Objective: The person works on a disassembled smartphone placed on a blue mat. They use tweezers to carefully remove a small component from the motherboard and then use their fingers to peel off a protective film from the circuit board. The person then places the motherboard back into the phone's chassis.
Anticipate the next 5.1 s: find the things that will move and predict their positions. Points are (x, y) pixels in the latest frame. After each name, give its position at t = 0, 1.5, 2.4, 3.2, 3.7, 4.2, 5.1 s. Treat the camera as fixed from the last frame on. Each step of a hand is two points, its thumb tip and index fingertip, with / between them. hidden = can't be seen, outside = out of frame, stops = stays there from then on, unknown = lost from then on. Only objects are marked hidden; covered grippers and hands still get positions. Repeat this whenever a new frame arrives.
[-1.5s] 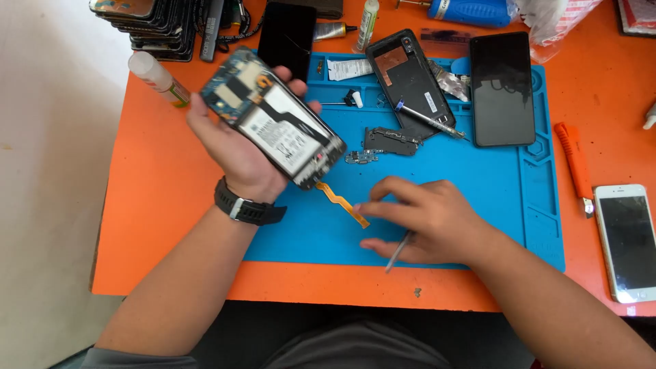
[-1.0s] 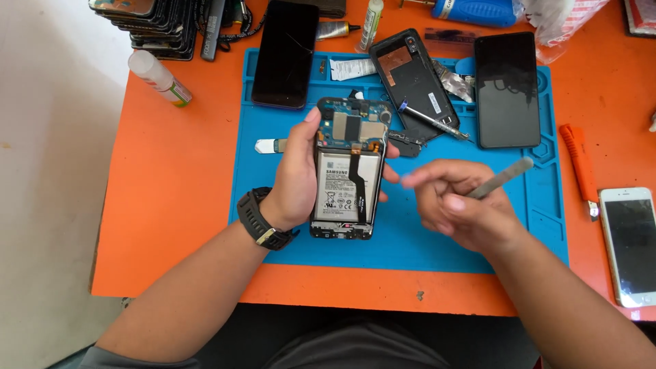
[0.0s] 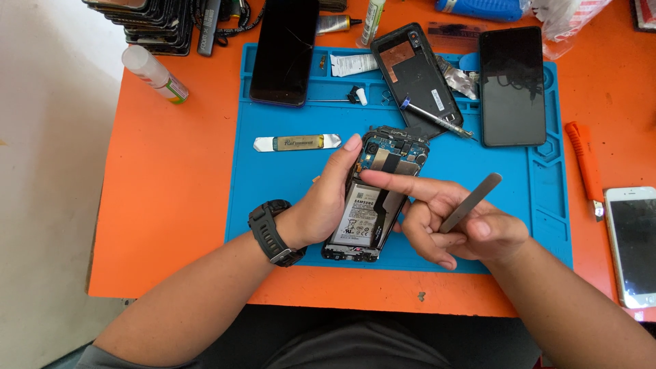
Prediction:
opened phone chassis with white battery: (373, 198) (373, 196) (348, 164) (374, 193) (373, 195) (375, 200) (366, 205)
blue phone motherboard: (393, 158) (392, 157) (345, 113) (392, 152) (391, 155) (395, 162) (391, 161)
metal tweezers: (467, 206) (462, 207) (419, 148) (439, 167) stops
left hand: (356, 139)/(414, 158) (362, 140)/(411, 194) (310, 113)/(381, 115) (392, 170)/(405, 147) (395, 165)/(404, 148) (400, 170)/(412, 154) (395, 161)/(393, 160)
right hand: (469, 225)/(367, 174) (484, 217)/(365, 172) (434, 146)/(430, 145) (424, 167)/(429, 138) (416, 169)/(422, 148) (423, 166)/(429, 161) (420, 170)/(429, 160)

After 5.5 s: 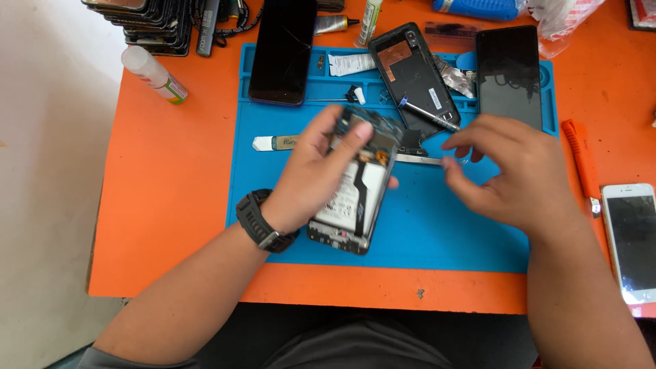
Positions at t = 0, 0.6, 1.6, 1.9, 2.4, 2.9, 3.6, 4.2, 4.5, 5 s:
opened phone chassis with white battery: (354, 184) (349, 172) (360, 186) (359, 184) (358, 184) (359, 185) (358, 184) (352, 149) (359, 141) (397, 121)
blue phone motherboard: (369, 130) (356, 117) (373, 136) (372, 133) (372, 135) (374, 137) (375, 136) (335, 100) (336, 101) (293, 82)
metal tweezers: (422, 160) (462, 130) (475, 152) (473, 153) (469, 158) (463, 163) (475, 154) (425, 176) (432, 177) (426, 184)
left hand: (367, 132)/(367, 133) (356, 118)/(344, 126) (378, 140)/(367, 139) (379, 138)/(372, 139) (377, 136)/(375, 134) (381, 141)/(378, 140) (380, 139)/(373, 138) (330, 106)/(332, 106) (324, 99)/(331, 97) (284, 88)/(290, 78)
right hand: (446, 158)/(448, 150) (464, 146)/(467, 134) (427, 158)/(442, 149) (425, 157)/(441, 151) (424, 161)/(438, 155) (420, 168)/(433, 162) (432, 165)/(440, 158) (383, 192)/(381, 164) (394, 175)/(383, 166) (433, 137)/(418, 124)

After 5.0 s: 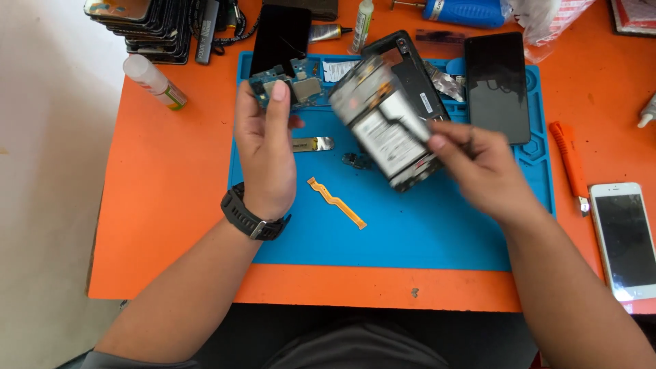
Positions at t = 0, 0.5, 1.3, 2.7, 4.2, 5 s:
opened phone chassis with white battery: (387, 123) (334, 183) (316, 215) (315, 209) stops
blue phone motherboard: (287, 87) (297, 100) (333, 111) (374, 88) (366, 83) (372, 94)
metal tweezers: (416, 183) (412, 190) (372, 233) (394, 153) stops
left hand: (279, 92)/(284, 83) (291, 98)/(295, 89) (337, 110)/(335, 106) (364, 88)/(350, 62) (363, 97)/(364, 73) (363, 101)/(361, 72)
right hand: (423, 138)/(408, 127) (374, 190)/(362, 175) (353, 217)/(350, 202) (403, 90)/(405, 59) (381, 110)/(384, 88) (387, 112)/(389, 76)

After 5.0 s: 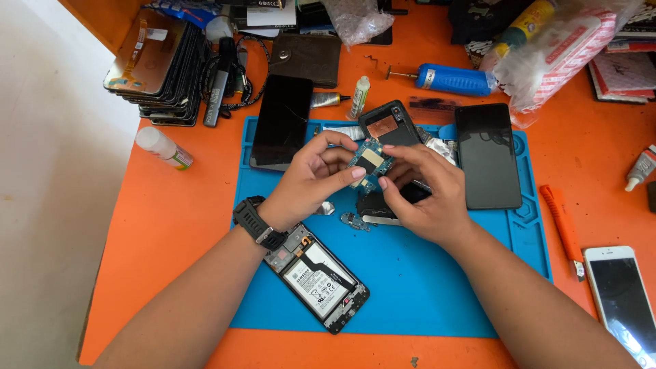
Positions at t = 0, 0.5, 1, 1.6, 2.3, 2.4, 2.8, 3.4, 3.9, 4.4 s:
blue phone motherboard: (369, 165) (373, 166) (369, 164) (371, 167) (364, 169) (364, 169) (364, 170) (363, 171) (362, 172) (367, 189)
left hand: (360, 173)/(358, 145) (362, 173)/(358, 147) (362, 172)/(366, 160) (363, 173)/(365, 168) (357, 164)/(361, 164) (357, 165)/(361, 165) (356, 167)/(359, 166) (355, 167)/(358, 167) (356, 166)/(357, 167) (362, 179)/(366, 157)
right hand: (383, 180)/(385, 150) (390, 170)/(388, 150) (390, 164)/(391, 158) (389, 167)/(394, 149) (387, 169)/(386, 161) (386, 169)/(385, 163) (383, 170)/(385, 167) (384, 170)/(384, 166) (384, 174)/(385, 164) (379, 176)/(374, 168)

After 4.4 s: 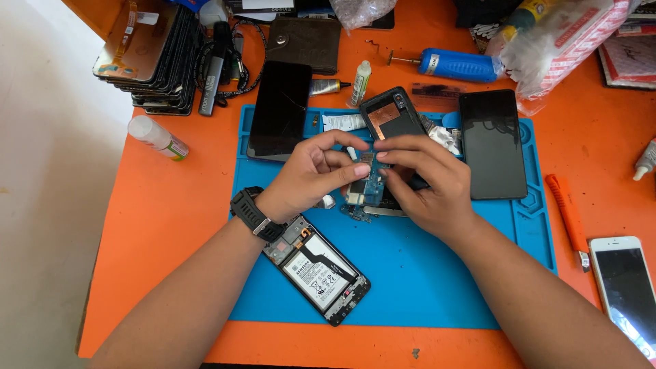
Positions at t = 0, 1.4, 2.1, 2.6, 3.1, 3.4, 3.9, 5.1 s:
blue phone motherboard: (368, 179) (376, 154) (375, 150) (379, 156) (360, 145) (357, 146) (360, 149) (380, 175)
left hand: (363, 169)/(367, 146) (364, 165)/(361, 154) (359, 157)/(360, 150) (367, 165)/(366, 152) (367, 163)/(362, 132) (365, 164)/(360, 135) (367, 165)/(362, 142) (381, 202)/(387, 157)
right hand: (381, 165)/(376, 157) (402, 154)/(404, 133) (401, 152)/(402, 136) (401, 147)/(397, 139) (388, 167)/(401, 137) (391, 162)/(398, 142) (388, 160)/(390, 149) (390, 160)/(387, 159)

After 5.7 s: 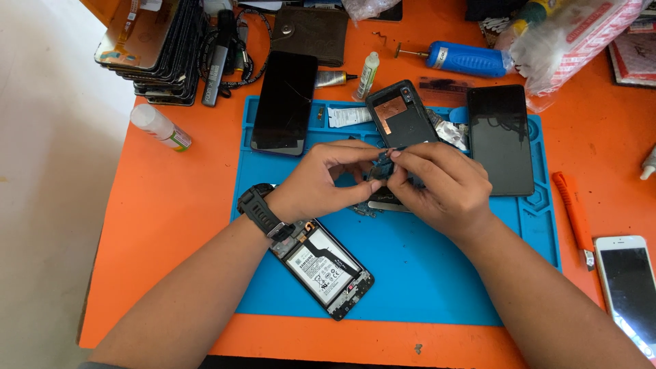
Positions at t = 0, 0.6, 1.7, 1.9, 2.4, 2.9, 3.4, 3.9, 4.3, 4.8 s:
blue phone motherboard: (381, 167) (377, 154) (374, 154) (374, 155) (375, 155) (374, 154) (371, 152) (371, 146) stops
left hand: (381, 188)/(395, 152) (375, 169)/(385, 145) (373, 162)/(380, 143) (372, 163)/(378, 144) (372, 163)/(378, 144) (371, 161)/(380, 145) (375, 163)/(374, 139) (364, 157)/(367, 146) (367, 154)/(368, 149) (373, 158)/(374, 149)
right hand: (399, 158)/(392, 158) (416, 138)/(416, 118) (408, 139)/(412, 123) (408, 140)/(412, 123) (409, 139)/(411, 125) (407, 141)/(409, 127) (406, 140)/(407, 128) (401, 145)/(396, 137) (396, 151)/(397, 144) (393, 153)/(391, 147)

